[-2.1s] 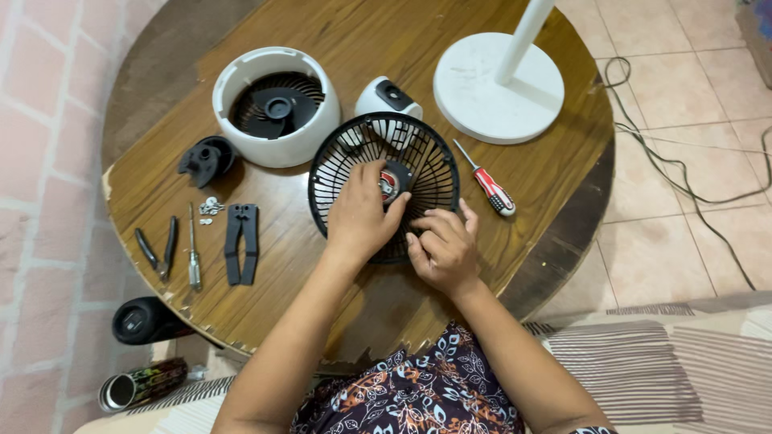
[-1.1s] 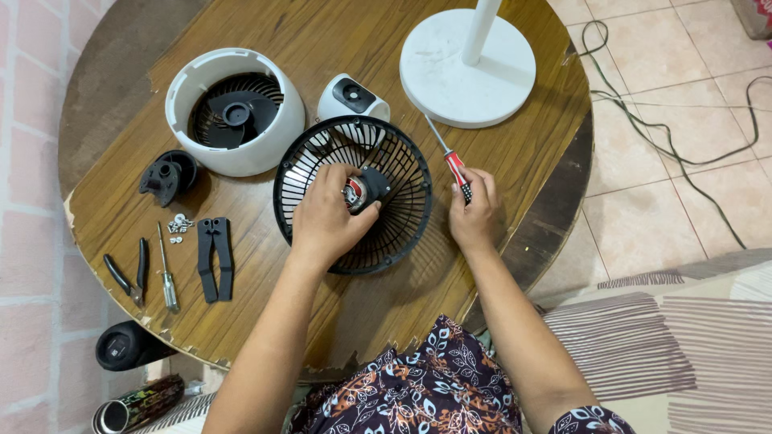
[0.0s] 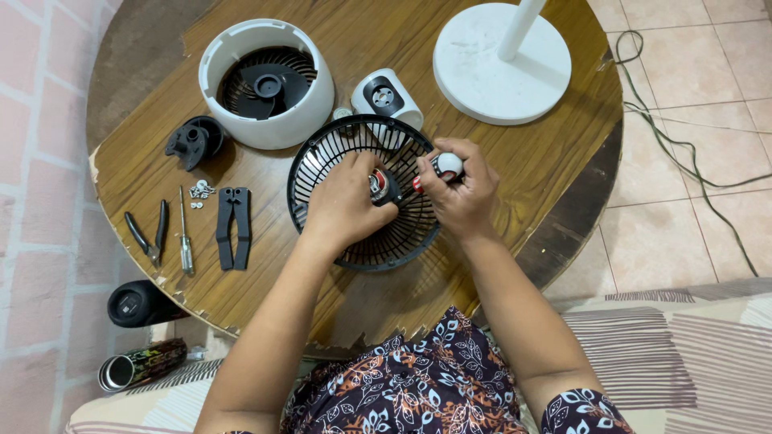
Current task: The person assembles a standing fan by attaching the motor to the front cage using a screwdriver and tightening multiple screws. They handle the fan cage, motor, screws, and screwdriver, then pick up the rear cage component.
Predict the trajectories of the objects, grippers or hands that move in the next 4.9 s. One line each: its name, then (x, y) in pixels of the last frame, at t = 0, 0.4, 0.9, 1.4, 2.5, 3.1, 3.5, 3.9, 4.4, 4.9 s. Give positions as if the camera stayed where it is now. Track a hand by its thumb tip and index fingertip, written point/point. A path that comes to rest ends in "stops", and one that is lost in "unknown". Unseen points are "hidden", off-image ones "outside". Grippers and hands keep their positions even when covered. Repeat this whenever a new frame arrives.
red and white flag-pattern screwdriver: (429, 177) (419, 177) (418, 178) (412, 170) stops
left hand: (389, 206)/(377, 165) (389, 207)/(375, 170) (389, 209)/(374, 172) (389, 207)/(374, 171) (391, 207)/(376, 169) (394, 204)/(376, 165) (401, 195)/(375, 165) (393, 186)/(394, 166) (407, 189)/(401, 171) (404, 193)/(399, 173)
right hand: (419, 160)/(438, 145) (407, 160)/(425, 143) (403, 162)/(421, 146) (391, 158)/(409, 134) (401, 168)/(411, 128) (405, 169)/(407, 133) (421, 170)/(407, 138) (408, 168)/(408, 140) (408, 171)/(409, 139) (403, 177)/(404, 143)

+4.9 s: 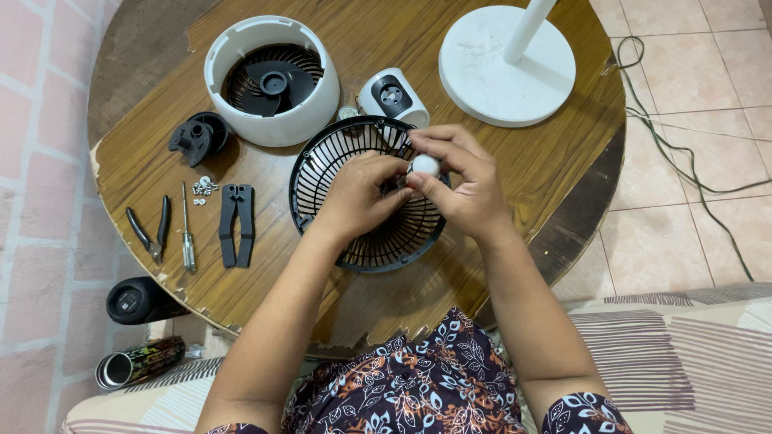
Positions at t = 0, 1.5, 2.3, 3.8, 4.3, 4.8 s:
right hand: (411, 177)/(413, 143) (422, 178)/(423, 156) (427, 181)/(405, 148) (397, 196)/(409, 146) (400, 194)/(413, 132) (408, 186)/(416, 127)

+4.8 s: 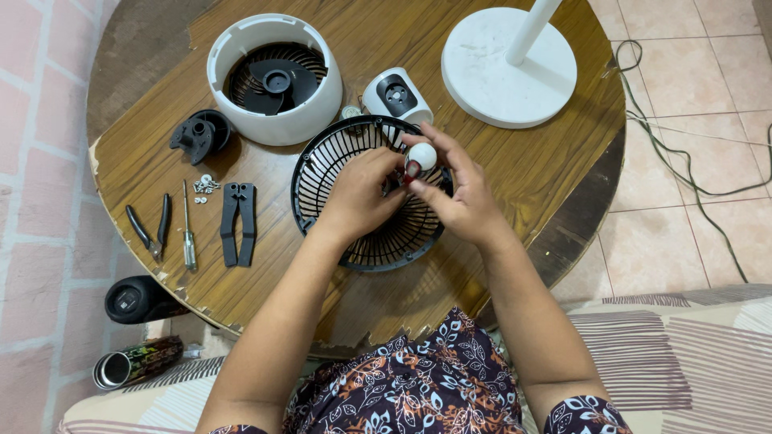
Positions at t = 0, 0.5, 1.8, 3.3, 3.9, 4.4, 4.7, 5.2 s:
red and white flag-pattern screwdriver: (414, 168) (415, 167) (417, 165) (476, 157) (473, 162) (508, 171) (496, 174) (468, 172)
left hand: (407, 190)/(402, 169) (407, 191)/(403, 168) (408, 188)/(403, 165) (395, 164)/(404, 139) (402, 166)/(399, 162) (403, 161)/(395, 164) (408, 164)/(398, 167) (409, 164)/(397, 169)
right hand: (413, 186)/(422, 127) (413, 182)/(415, 128) (408, 185)/(423, 130) (483, 157)/(520, 126) (493, 163)/(505, 145) (522, 175)/(537, 173) (502, 179)/(532, 180) (464, 189)/(492, 193)

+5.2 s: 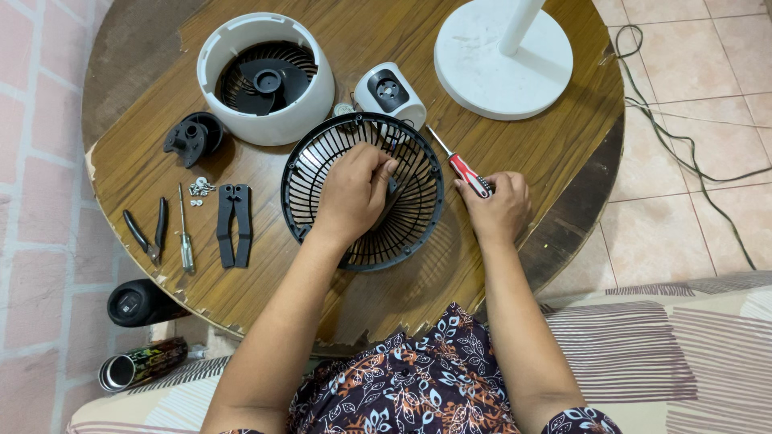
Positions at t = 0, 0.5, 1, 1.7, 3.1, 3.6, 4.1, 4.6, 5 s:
black fan cage with motor: (362, 192) (364, 190) (356, 182) (326, 193) (326, 193) (337, 183) (343, 186) (343, 191) (344, 194)
red and white flag-pattern screwdriver: (461, 168) (464, 167) (460, 181) (460, 181) (460, 181) (460, 181) (446, 166) (449, 155) (427, 170)
small white motor housing with black insert: (390, 94) (390, 94) (390, 94) (390, 94) (390, 94) (390, 94) (390, 94) (374, 105) (382, 111)
left hand: (395, 164)/(382, 170) (394, 168)/(388, 167) (319, 175)/(316, 169) (155, 232)/(153, 226) (221, 186)/(221, 176) (352, 178)/(335, 144) (355, 183)/(351, 159) (352, 190)/(351, 179) (360, 195)/(351, 187)
right hand: (457, 185)/(485, 188) (460, 179)/(487, 166) (381, 191)/(394, 169) (206, 273)/(186, 247) (264, 245)/(249, 214) (434, 163)/(442, 137) (446, 179)/(457, 171) (462, 171)/(466, 159) (432, 166)/(460, 146)

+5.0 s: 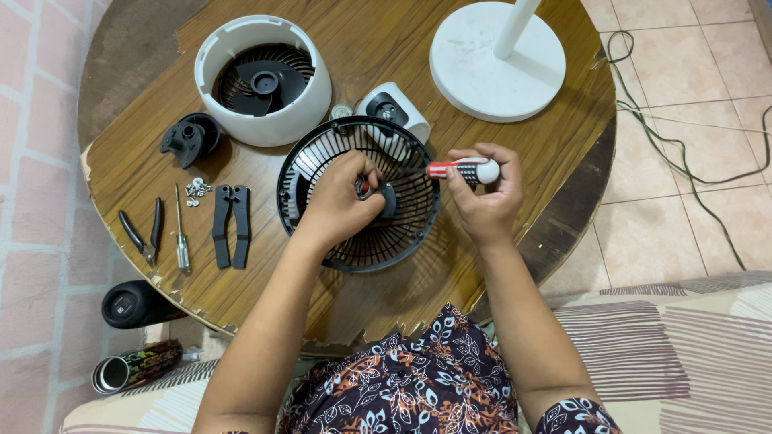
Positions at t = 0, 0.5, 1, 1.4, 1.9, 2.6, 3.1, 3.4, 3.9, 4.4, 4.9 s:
red and white flag-pattern screwdriver: (444, 170) (428, 172) (424, 172) (410, 167) (399, 164) (401, 173) (405, 174) (397, 177) (403, 182) stops
left hand: (376, 195)/(367, 187) (382, 204)/(373, 193) (382, 205)/(374, 197) (381, 206)/(375, 196) (381, 205)/(375, 194) (403, 198)/(386, 169) (401, 198)/(392, 179) stops
right hand: (448, 167)/(477, 146) (420, 162)/(440, 138) (412, 164)/(432, 139) (387, 179)/(404, 135) (389, 183)/(392, 127) (402, 178)/(395, 140) (405, 176)/(404, 144) (402, 176)/(389, 152) (406, 184)/(394, 164) (403, 186)/(401, 161) (399, 188)/(407, 161)

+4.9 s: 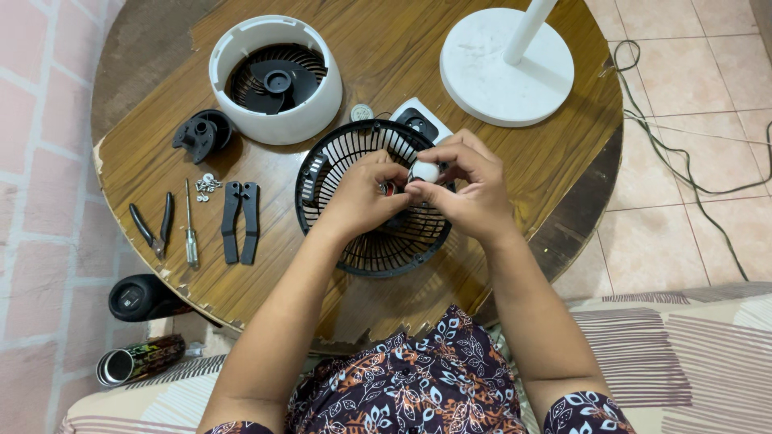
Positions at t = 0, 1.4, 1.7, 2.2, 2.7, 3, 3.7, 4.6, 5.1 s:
right hand: (412, 186)/(420, 159) (435, 177)/(419, 154) (418, 187)/(419, 152) (418, 189)/(419, 150) (420, 187)/(416, 151) (418, 183)/(417, 146) (438, 185)/(425, 141) (412, 190)/(421, 144) (412, 188)/(424, 142)

